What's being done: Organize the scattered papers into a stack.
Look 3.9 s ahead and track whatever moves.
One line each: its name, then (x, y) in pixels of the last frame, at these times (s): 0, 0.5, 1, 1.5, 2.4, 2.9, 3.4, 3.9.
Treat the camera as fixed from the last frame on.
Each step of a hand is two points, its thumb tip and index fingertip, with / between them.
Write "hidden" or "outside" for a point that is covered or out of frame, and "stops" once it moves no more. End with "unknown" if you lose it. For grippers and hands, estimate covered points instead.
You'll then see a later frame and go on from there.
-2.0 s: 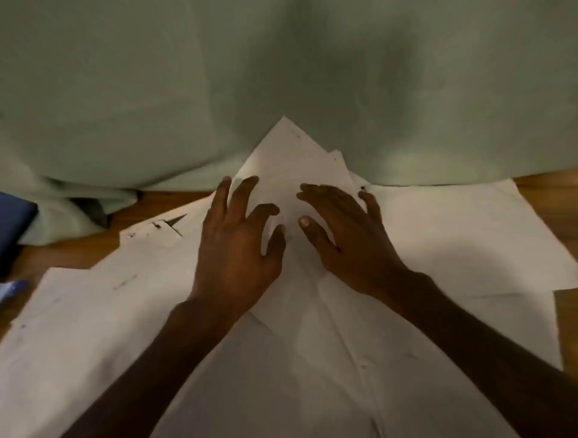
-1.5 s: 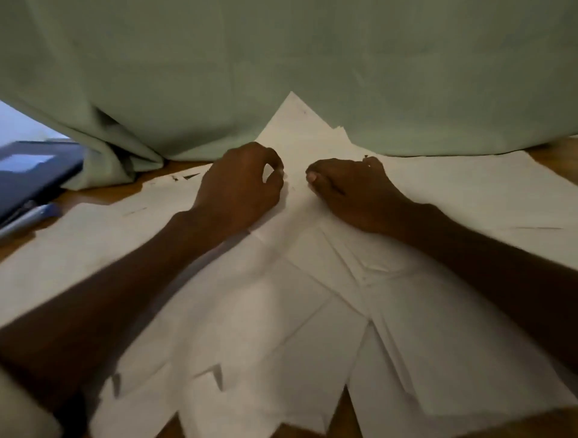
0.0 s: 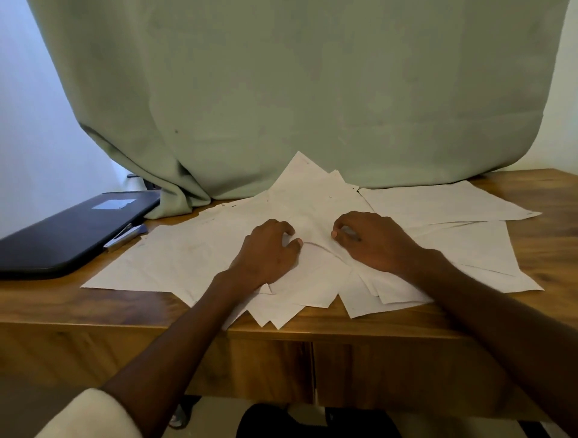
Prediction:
stapled white document with grey header and short text: (276, 241) (276, 241) (276, 241) (240, 212) (256, 159) (219, 150) (275, 176) (275, 180)
left hand: (300, 237)/(293, 229) (213, 209)/(219, 210) (202, 208)/(191, 224) (193, 164)/(203, 161) (229, 182)/(231, 180) (201, 180)/(214, 179) (272, 200)/(274, 214) (206, 159)/(243, 172)
right hand: (336, 232)/(339, 234) (286, 201)/(290, 200) (279, 216)/(284, 207) (272, 189)/(280, 176) (298, 171)/(297, 166) (283, 179)/(273, 181) (294, 168)/(282, 168) (291, 170)/(297, 160)

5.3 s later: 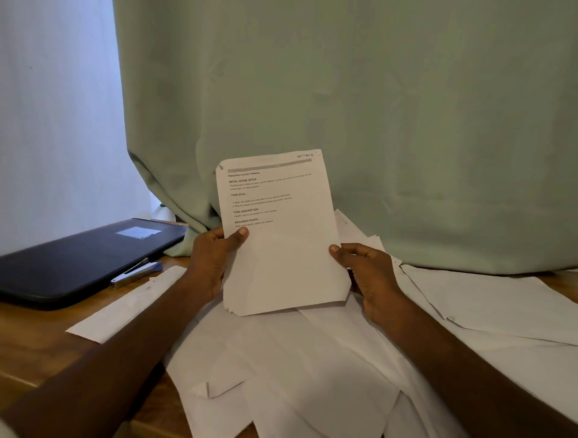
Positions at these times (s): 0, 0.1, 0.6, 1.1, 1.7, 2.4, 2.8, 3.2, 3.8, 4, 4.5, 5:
stapled white document with grey header and short text: (280, 233) (279, 235) (321, 237) (507, 284) outside outside stops
stapled white document with grey header and longer text: (492, 305) (492, 305) (492, 305) (492, 305) (492, 305) (446, 258) (376, 206) (408, 214) (504, 233) (545, 249) outside outside
creased white document with black bands: hidden hidden hidden hidden hidden hidden hidden hidden hidden (405, 301) (405, 301) (386, 205)
left hand: (246, 233)/(245, 227) (245, 233)/(244, 227) (257, 231)/(265, 254) (336, 271)/(327, 282) (506, 333)/(472, 311) (410, 235)/(409, 237) (303, 210)/(302, 208) (321, 218)/(321, 217) (380, 238)/(370, 246) (392, 258)/(386, 268) (414, 323)/(394, 293) (339, 219)/(335, 220)
right hand: (330, 249)/(332, 249) (331, 247)/(334, 248) (340, 245)/(345, 242) (510, 278)/(520, 264) outside (515, 268)/(514, 252) (448, 247)/(451, 227) (445, 242)/(436, 235) (505, 225)/(504, 219) (563, 223)/outside (526, 286)/(533, 275) (479, 243)/(476, 241)

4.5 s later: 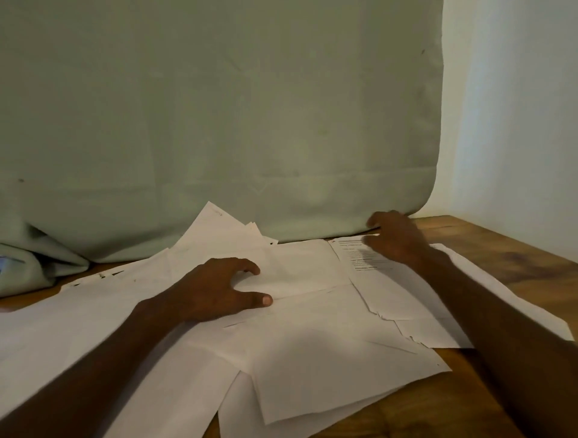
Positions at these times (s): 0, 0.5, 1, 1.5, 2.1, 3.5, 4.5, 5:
stapled white document with grey header and longer text: (406, 280) (383, 267) stops
creased white document with black bands: (294, 269) (230, 190) (265, 216) (267, 214) (260, 220) (380, 248) stops
white document with black bands: hidden (244, 294) (244, 294) (244, 294) (244, 294) (223, 213) (252, 227) (314, 237)
left hand: (270, 299)/(260, 274) (186, 212)/(184, 215) (220, 231)/(231, 230) (217, 226)/(231, 225) (209, 231)/(219, 225) (181, 220)/(177, 222) (213, 232)/(221, 219) (234, 239)/(242, 240)
right hand: (365, 240)/(369, 229) (318, 212)/(322, 210) (304, 223)/(304, 212) (309, 214)/(311, 201) (311, 215)/(311, 198) (327, 209)/(323, 213) (309, 223)/(309, 209) (355, 219)/(356, 202)

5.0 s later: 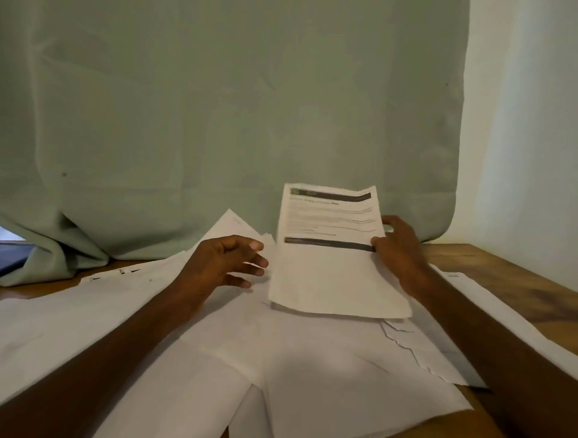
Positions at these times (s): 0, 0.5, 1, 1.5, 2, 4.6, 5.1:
white document with black bands: (334, 253) (400, 287) (391, 288) stops
white sheet with grey header: (348, 366) (348, 366) (348, 366) (348, 366) (348, 366) (296, 232) (306, 206)
left hand: (255, 247)/(262, 249) (291, 319)/(284, 287) (297, 312)/(287, 289) (293, 300)/(273, 284) (298, 303)/(281, 292) unknown
right hand: (375, 239)/(377, 222) (377, 256)/(381, 246) (339, 287)/(338, 281) (306, 298)/(305, 284) (294, 297)/(287, 283) (324, 235)/(328, 228) (333, 227)/(340, 214)

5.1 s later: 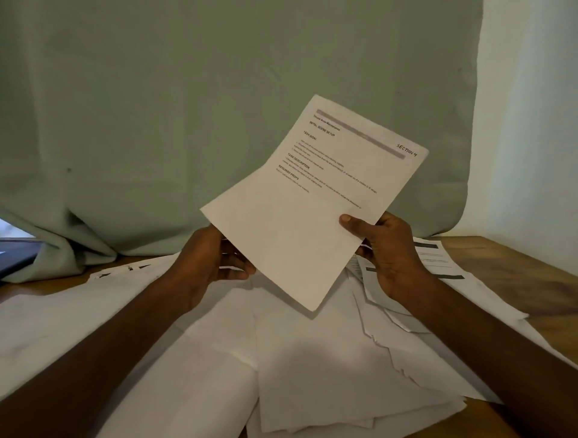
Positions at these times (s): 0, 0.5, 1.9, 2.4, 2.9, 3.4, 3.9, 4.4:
white sheet with grey header: (318, 199) (359, 228) (394, 268) (394, 268) (394, 268) (394, 268) (368, 262) (285, 244)
white sheet with grey header: (325, 357) (325, 357) (280, 318) (283, 332) stops
left hand: (227, 222)/(251, 242) (287, 255)/(279, 266) (252, 284)/(225, 251) (244, 267)/(223, 241) (242, 269)/(219, 246) (244, 265)/(230, 249) (245, 252)/(241, 239) (248, 218)/(265, 222)
right hand: (344, 220)/(351, 207) (390, 239)/(400, 233) (347, 274)/(372, 252) (328, 286)/(353, 265) (332, 292)/(344, 261) (335, 299)/(335, 275) (335, 264)/(333, 233) (281, 311)/(253, 277)

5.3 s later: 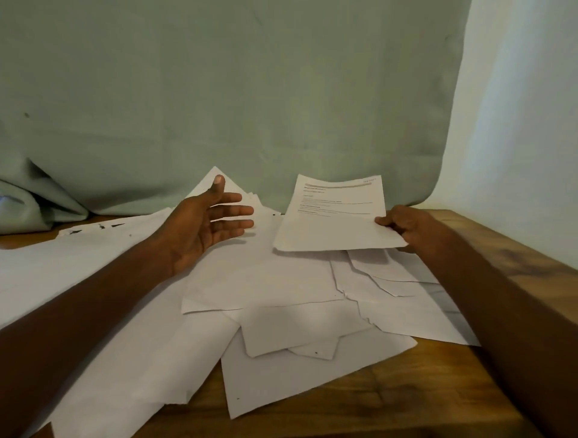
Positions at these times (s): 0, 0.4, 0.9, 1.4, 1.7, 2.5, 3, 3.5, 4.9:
white sheet with grey header: (339, 215) (377, 145) (363, 220) (355, 228) (355, 228) (355, 228) (355, 228) (355, 228) hidden
white sheet with grey header: (257, 266) (257, 266) (257, 266) (257, 266) (241, 264) (216, 248) (261, 210) (244, 178) (363, 220)
left hand: (222, 178)/(241, 199) (228, 184)/(242, 197) (233, 208)/(240, 211) (256, 233)/(241, 220) (249, 249)/(205, 238) (211, 194)/(216, 196) (251, 198)/(265, 185) (214, 164)/(219, 163) (256, 242)/(237, 226)
right hand: (380, 227)/(381, 227) (407, 157)/(388, 138) (345, 240)/(332, 236) (325, 238)/(323, 229) (287, 249)/(287, 242) (280, 219)/(286, 206) (291, 186)/(288, 178) (306, 184)/(299, 171) (342, 234)/(347, 230)

